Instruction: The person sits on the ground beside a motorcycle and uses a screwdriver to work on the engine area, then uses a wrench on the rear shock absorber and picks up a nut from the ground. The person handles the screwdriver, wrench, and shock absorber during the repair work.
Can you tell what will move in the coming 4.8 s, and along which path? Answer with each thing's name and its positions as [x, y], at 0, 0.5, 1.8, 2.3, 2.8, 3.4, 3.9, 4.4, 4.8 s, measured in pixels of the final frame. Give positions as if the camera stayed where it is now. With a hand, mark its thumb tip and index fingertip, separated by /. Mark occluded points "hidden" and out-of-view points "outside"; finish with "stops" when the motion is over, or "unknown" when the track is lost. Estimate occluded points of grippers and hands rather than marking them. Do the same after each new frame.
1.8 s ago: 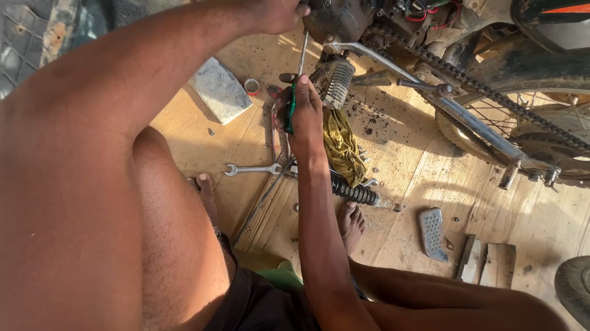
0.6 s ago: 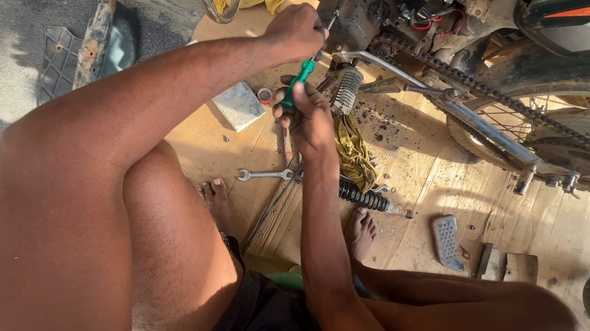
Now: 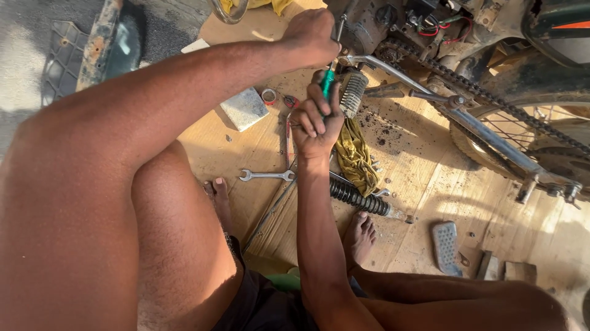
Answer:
green-handled screwdriver: [330, 74] [326, 77] [313, 71] [315, 74] [313, 71] stops
left hand: [327, 48]/[323, 42] [334, 54]/[323, 48] [335, 38]/[317, 29] [331, 44]/[316, 34] [331, 42]/[316, 30] [329, 36]/[318, 29] [335, 43]/[318, 33] [331, 37]/[317, 36] [330, 36]/[316, 34]
right hand: [338, 83]/[321, 75] [321, 69]/[308, 72] [316, 75]/[297, 70] [303, 72]/[300, 76] [317, 84]/[304, 72] [317, 82]/[303, 69] [311, 82]/[304, 82] [306, 85]/[299, 78] [306, 90]/[298, 84]

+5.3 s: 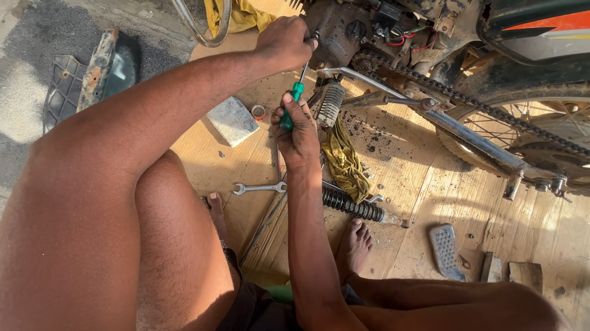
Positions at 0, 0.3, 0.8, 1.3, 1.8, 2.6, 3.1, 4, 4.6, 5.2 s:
left hand: [313, 43]/[298, 43] [323, 41]/[302, 38] [317, 35]/[305, 32] [314, 33]/[302, 40] [299, 36]/[298, 31] [297, 49]/[310, 30] [293, 58]/[309, 42] [290, 69]/[306, 51] [292, 65]/[316, 38] [303, 59]/[302, 53]
right hand: [287, 99]/[284, 93] [291, 101]/[286, 93] [290, 102]/[284, 96] [296, 101]/[284, 93] [297, 99]/[282, 91] [293, 93]/[292, 93] [305, 88]/[296, 79] [298, 89]/[293, 85] [307, 89]/[296, 88] [291, 86]/[299, 85]

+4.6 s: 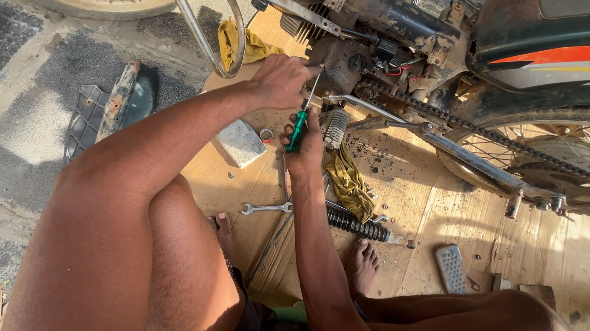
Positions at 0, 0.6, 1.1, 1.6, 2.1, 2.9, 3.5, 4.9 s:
green-handled screwdriver: [303, 112] [304, 111] [289, 103] [292, 101] [292, 99] [297, 109] [293, 108] [303, 122]
left hand: [297, 89]/[320, 65] [308, 84]/[307, 79] [311, 82]/[301, 89] [313, 80]/[302, 83] [314, 78]/[306, 86] [314, 81]/[306, 89] [309, 85]/[302, 90] [319, 64]/[306, 64]
right hand: [312, 111]/[302, 110] [296, 108]/[304, 108] [283, 118]/[270, 110] [286, 111]/[276, 110] [282, 118]/[276, 108] [295, 116]/[282, 107] [291, 122]/[285, 111] [294, 130]/[291, 127]

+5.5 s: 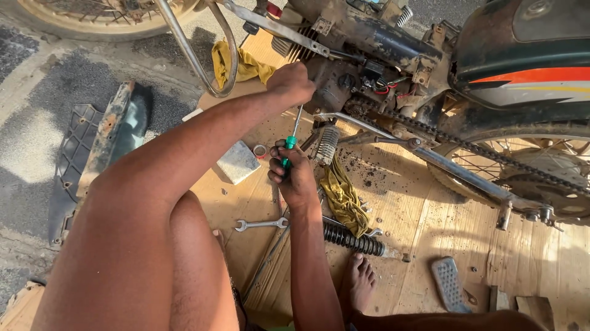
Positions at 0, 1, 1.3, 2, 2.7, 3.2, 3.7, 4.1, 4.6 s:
green-handled screwdriver: [292, 139] [297, 136] [298, 135] [300, 132] [296, 129] [290, 128] [290, 128] [283, 129] [284, 127]
left hand: [308, 87]/[299, 83] [316, 80]/[298, 91] [320, 88]/[290, 101] [307, 109]/[308, 89] [310, 111]/[297, 113] [306, 110]/[294, 115] [301, 108]/[288, 114] [303, 111]/[289, 110] [304, 110]/[292, 115]
right hand: [283, 149]/[279, 145] [303, 135]/[288, 143] [304, 138]/[287, 139] [296, 132]/[289, 136] [293, 130]/[291, 135] [292, 137]/[275, 131] [290, 136]/[274, 132] [280, 137]/[274, 137] [283, 133]/[275, 130]

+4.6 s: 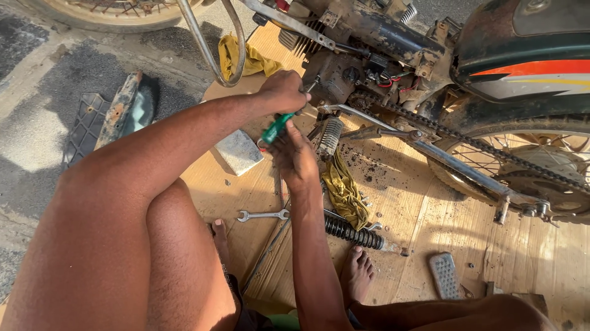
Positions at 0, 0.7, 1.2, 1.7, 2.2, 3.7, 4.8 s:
green-handled screwdriver: [288, 116] [285, 127] [295, 129] [293, 124] [296, 122] [289, 128] [295, 124]
left hand: [308, 100]/[296, 105] [320, 78]/[302, 78] [314, 75]/[299, 73] [308, 74]/[299, 79] [306, 76]/[296, 81] [306, 102]/[296, 103] [310, 108]/[296, 103]
right hand: [287, 121]/[278, 119] [270, 137]/[272, 138] [279, 136]/[282, 138] [278, 135]/[280, 136] [284, 131]/[275, 126] [294, 132]/[281, 131] [278, 138]/[279, 133]

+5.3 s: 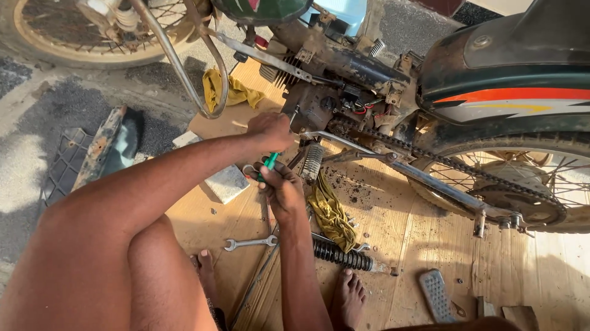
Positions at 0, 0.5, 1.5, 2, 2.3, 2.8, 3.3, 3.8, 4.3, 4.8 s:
green-handled screwdriver: [275, 154] [272, 153] [284, 147] [289, 149] [286, 148] [284, 148] [286, 158] [284, 157] [285, 161] [299, 173]
left hand: [286, 138]/[277, 139] [287, 137]/[275, 137] [288, 136]/[279, 132] [295, 137]/[279, 133] [289, 134]/[281, 130] [290, 135]/[281, 132] [303, 119]/[283, 119] [304, 113]/[289, 109] [292, 136]/[276, 137] [261, 186]/[254, 181]
right hand: [264, 170]/[263, 162] [271, 163]/[265, 156] [279, 163]/[280, 156] [280, 161]/[276, 158] [285, 157]/[273, 150] [286, 155]/[277, 150] [274, 164]/[274, 168] [272, 165]/[273, 165] [272, 169]/[273, 169] [289, 185]/[290, 183]

